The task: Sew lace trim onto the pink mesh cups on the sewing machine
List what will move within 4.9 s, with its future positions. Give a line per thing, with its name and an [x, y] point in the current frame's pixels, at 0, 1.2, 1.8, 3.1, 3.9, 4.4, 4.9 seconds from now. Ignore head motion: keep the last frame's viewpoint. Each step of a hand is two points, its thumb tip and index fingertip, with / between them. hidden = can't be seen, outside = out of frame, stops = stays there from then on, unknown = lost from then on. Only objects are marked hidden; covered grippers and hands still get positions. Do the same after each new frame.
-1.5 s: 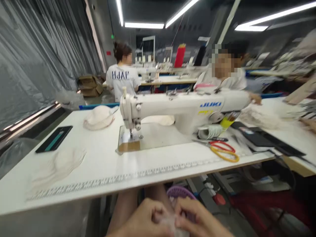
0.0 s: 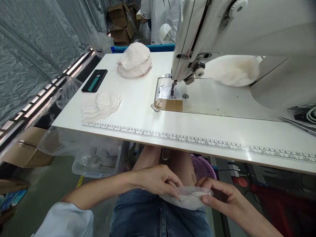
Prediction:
pink mesh cup with lace sewn on: [189, 198] [191, 198] [189, 198] [193, 205] [171, 201] [75, 129] [121, 50]
left hand: [181, 200]/[189, 196] [195, 211]/[187, 202] [191, 202]/[186, 199] [200, 207]/[190, 201] [181, 206]/[176, 199] [76, 138]/[106, 128] [118, 47]/[116, 43]
right hand: [199, 194]/[204, 202] [192, 200]/[199, 207] [193, 198]/[197, 203] [197, 193]/[200, 207] [177, 195]/[185, 204] [122, 91]/[133, 102] [138, 29]/[140, 30]

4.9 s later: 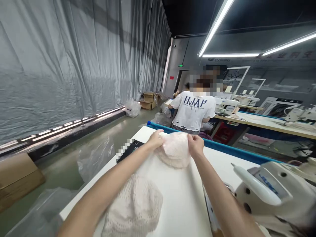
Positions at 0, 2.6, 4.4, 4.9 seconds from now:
pale pink lace piece: hidden [141, 196] outside outside
pale pink lace piece: hidden [151, 198] outside outside
left hand: [168, 138]/[165, 132] [150, 175]/[152, 174] outside unknown
right hand: [188, 132]/[187, 132] [158, 187]/[157, 179] outside [313, 231]/[307, 217]

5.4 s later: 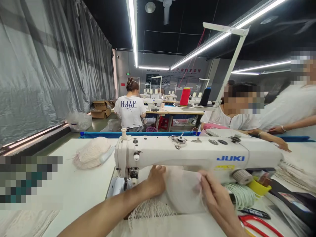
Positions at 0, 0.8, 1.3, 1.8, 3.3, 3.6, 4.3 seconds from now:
sheer pink mesh cup: [183, 190] hidden hidden outside [159, 197] [178, 236] hidden
right hand: [197, 175]/[193, 178] outside outside outside [177, 202]/[170, 200] outside/[193, 209] unknown

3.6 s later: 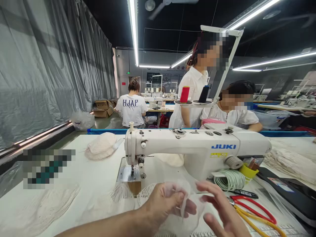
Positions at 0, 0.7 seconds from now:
sheer pink mesh cup: [180, 201] outside
left hand: [190, 191]/[188, 196] outside
right hand: [198, 204]/[192, 185] outside

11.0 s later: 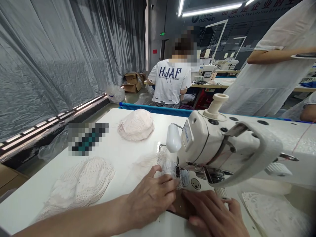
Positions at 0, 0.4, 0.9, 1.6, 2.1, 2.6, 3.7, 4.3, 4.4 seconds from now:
pale pink lace piece: [167, 170] [166, 171] [167, 170] [166, 165] [167, 188] [170, 182] [168, 179] [169, 167] [168, 165]
sheer pink mesh cup: [151, 170] [150, 170] [151, 170] [151, 165] [155, 186] [159, 179] [157, 177] [159, 168] [159, 169]
left hand: [178, 201]/[173, 198] [179, 204]/[173, 198] [180, 205]/[171, 198] [179, 196]/[173, 182] outside/[175, 208] [190, 223]/[178, 192] [189, 222]/[177, 202] [185, 202]/[178, 186] [185, 204]/[177, 187]

